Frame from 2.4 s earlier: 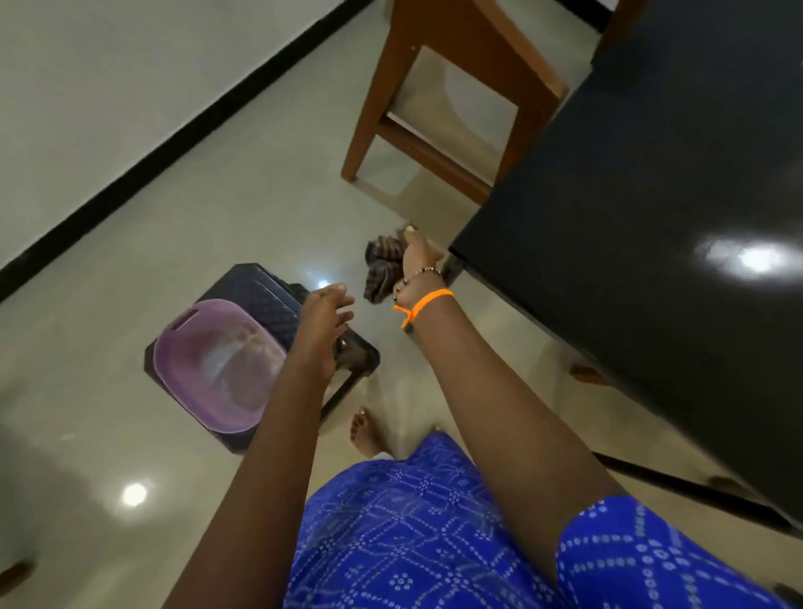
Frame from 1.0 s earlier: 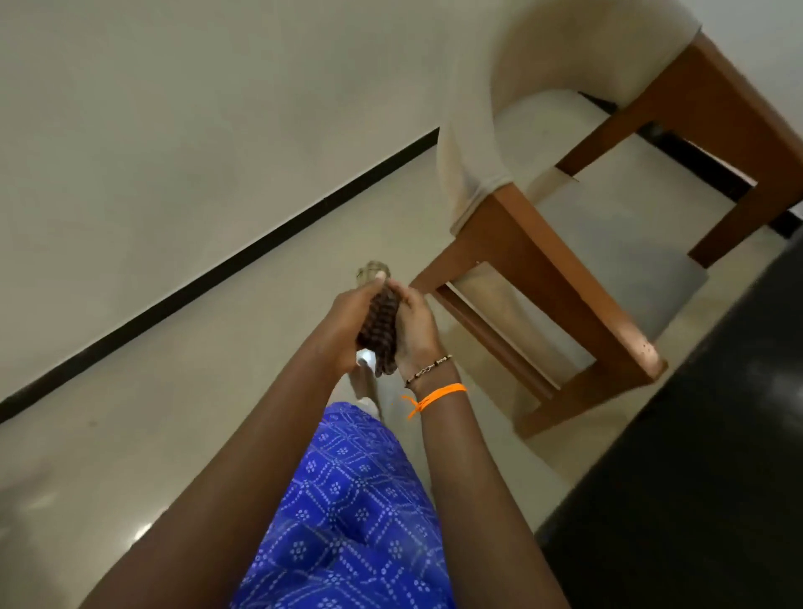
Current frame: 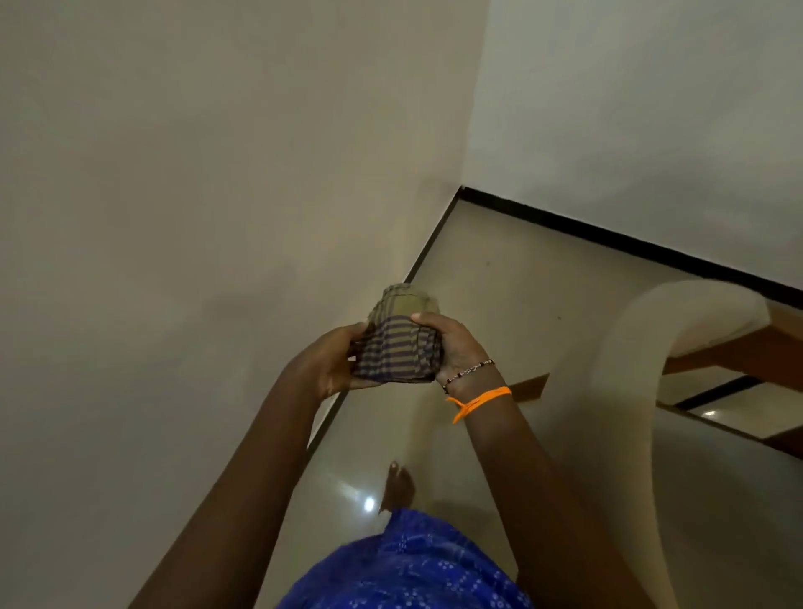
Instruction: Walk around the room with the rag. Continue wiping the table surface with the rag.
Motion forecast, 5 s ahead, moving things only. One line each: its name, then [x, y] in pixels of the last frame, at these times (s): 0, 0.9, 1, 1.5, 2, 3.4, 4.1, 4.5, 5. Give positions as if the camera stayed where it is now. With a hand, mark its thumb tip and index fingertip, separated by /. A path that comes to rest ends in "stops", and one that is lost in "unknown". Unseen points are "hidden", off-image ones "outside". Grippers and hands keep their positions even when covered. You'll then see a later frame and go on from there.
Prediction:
brown checkered rag: [399, 337] [597, 132] [630, 130] outside outside outside outside outside outside
left hand: [371, 323]/[385, 340] [604, 103]/[597, 125] [642, 102]/[634, 116] outside outside outside outside outside outside
right hand: [409, 322]/[401, 318] [615, 124]/[612, 131] [648, 126]/[644, 135] outside outside outside outside outside outside

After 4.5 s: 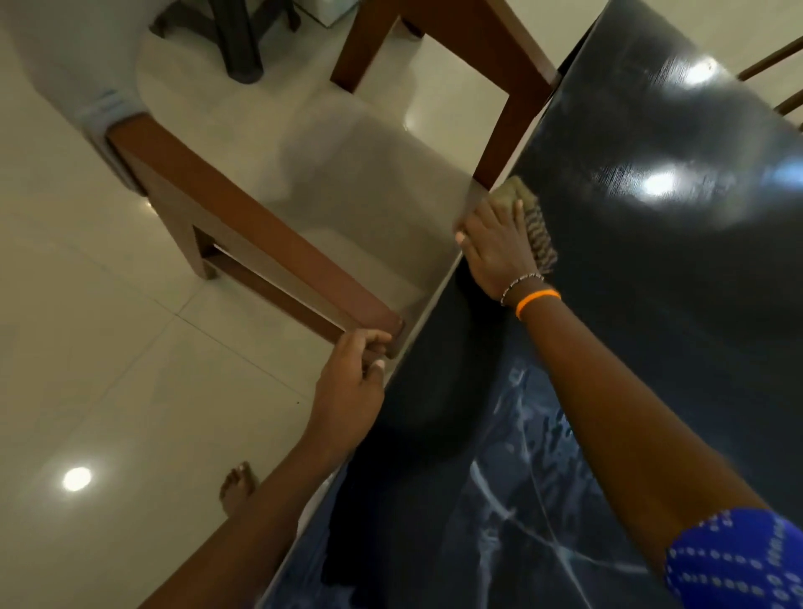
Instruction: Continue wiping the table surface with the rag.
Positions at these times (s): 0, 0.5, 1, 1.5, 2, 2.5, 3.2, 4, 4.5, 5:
brown checkered rag: [519, 226] [402, 409] [435, 370] [386, 456] [622, 439] [548, 383] [639, 526] [618, 588] [449, 525] outside
left hand: [379, 358]/[390, 334] [309, 390]/[320, 354] [288, 433]/[297, 399] [285, 444]/[298, 409] [427, 455]/[450, 462] [381, 418]/[404, 415] [357, 468]/[383, 441] [324, 532]/[344, 471] [387, 570]/[419, 528] outside
right hand: [464, 233]/[463, 230] [336, 464]/[344, 448] [372, 390]/[384, 380] [316, 469]/[326, 428] [591, 408]/[623, 386] [514, 353]/[553, 329] [604, 485]/[644, 471] [585, 562]/[625, 537] [391, 530]/[417, 474] outside

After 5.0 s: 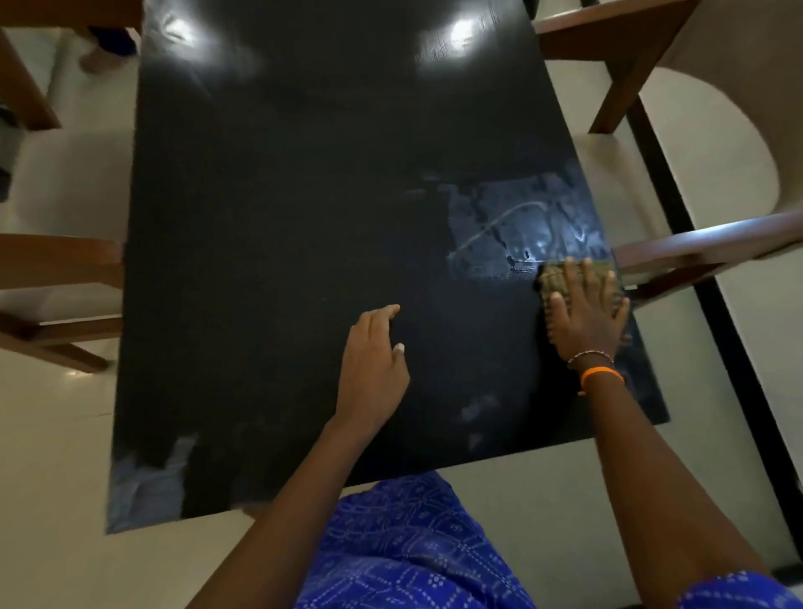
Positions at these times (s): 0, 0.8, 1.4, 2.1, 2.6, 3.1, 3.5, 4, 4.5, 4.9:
brown checkered rag: [581, 296] [433, 257] [447, 214] [559, 187] [508, 168] [554, 124] [571, 173] [593, 240] [628, 338] [570, 305]
left hand: [399, 340]/[395, 299] [338, 320]/[329, 278] [337, 291]/[329, 249] [383, 245]/[371, 218] [452, 251]/[461, 225] [531, 229]/[530, 204] [542, 261]/[538, 231] [556, 310]/[554, 277] [541, 359]/[539, 326] [466, 383]/[463, 348]
right hand: [555, 297]/[571, 265] [407, 280]/[397, 240] [413, 219]/[424, 181] [531, 182]/[553, 156] [484, 183]/[480, 150] [546, 117]/[562, 95] [564, 163]/[585, 144] [581, 234]/[606, 212] [607, 328]/[635, 301] [532, 303]/[557, 264]

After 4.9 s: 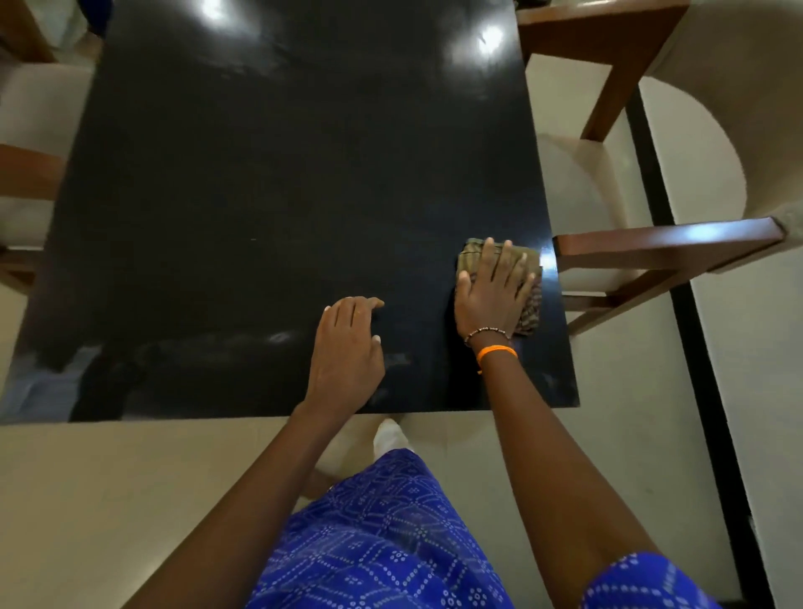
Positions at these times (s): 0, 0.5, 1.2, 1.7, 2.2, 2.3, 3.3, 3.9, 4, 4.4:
brown checkered rag: [501, 281] [308, 252] [78, 174] [32, 355] [78, 355] [155, 341] [219, 365] [471, 357] [390, 333] [397, 309]
left hand: [374, 335]/[377, 302] [189, 375]/[176, 339] outside/[7, 337] outside/[9, 399] outside/[9, 407] outside/[17, 406] [109, 417]/[93, 386] [292, 411]/[265, 350] [290, 412]/[259, 348] [308, 395]/[262, 337]
right hand: [464, 275]/[494, 240] [265, 257]/[283, 213] [46, 211]/[62, 194] outside/[21, 386] [45, 396]/[50, 344] [118, 363]/[140, 311] [183, 399]/[191, 348] [429, 343]/[464, 314] [348, 332]/[374, 290] [364, 323]/[370, 279]

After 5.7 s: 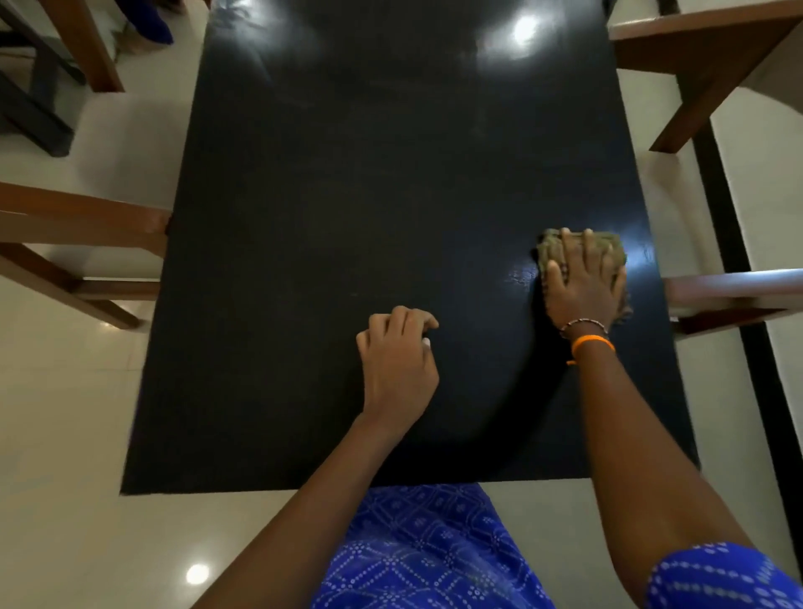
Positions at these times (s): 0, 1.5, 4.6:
brown checkered rag: [583, 270] [661, 338] [42, 529]
left hand: [423, 341]/[432, 323] [605, 419]/[608, 401] outside
right hand: [551, 267]/[566, 235] [645, 329]/[675, 300] [38, 508]/[85, 501]

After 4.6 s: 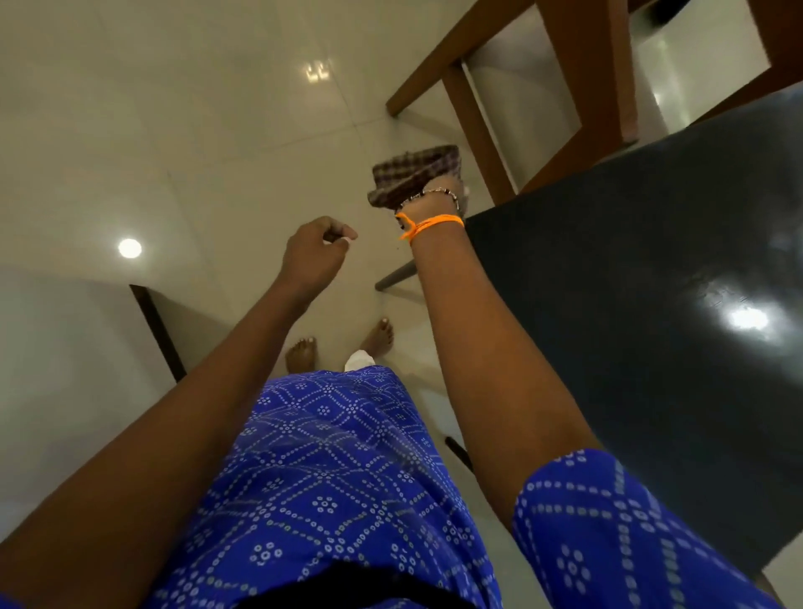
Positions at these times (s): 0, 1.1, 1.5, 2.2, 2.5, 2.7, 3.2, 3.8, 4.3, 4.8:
brown checkered rag: [415, 176] [451, 221] [590, 172] [513, 308] [585, 467] [570, 437] [580, 444] outside outside outside
left hand: [345, 239]/[357, 237] [429, 233]/[439, 233] [443, 237]/[460, 235] [432, 273]/[438, 278] [491, 350]/[489, 353] [486, 361]/[488, 365] [542, 441]/[544, 446] outside outside outside
right hand: [451, 171]/[429, 193] [442, 213]/[453, 203] [570, 154]/[585, 163] [490, 341]/[522, 292] [553, 496]/[587, 444] [518, 437]/[588, 403] [549, 441]/[586, 410] outside/[663, 594] outside outside

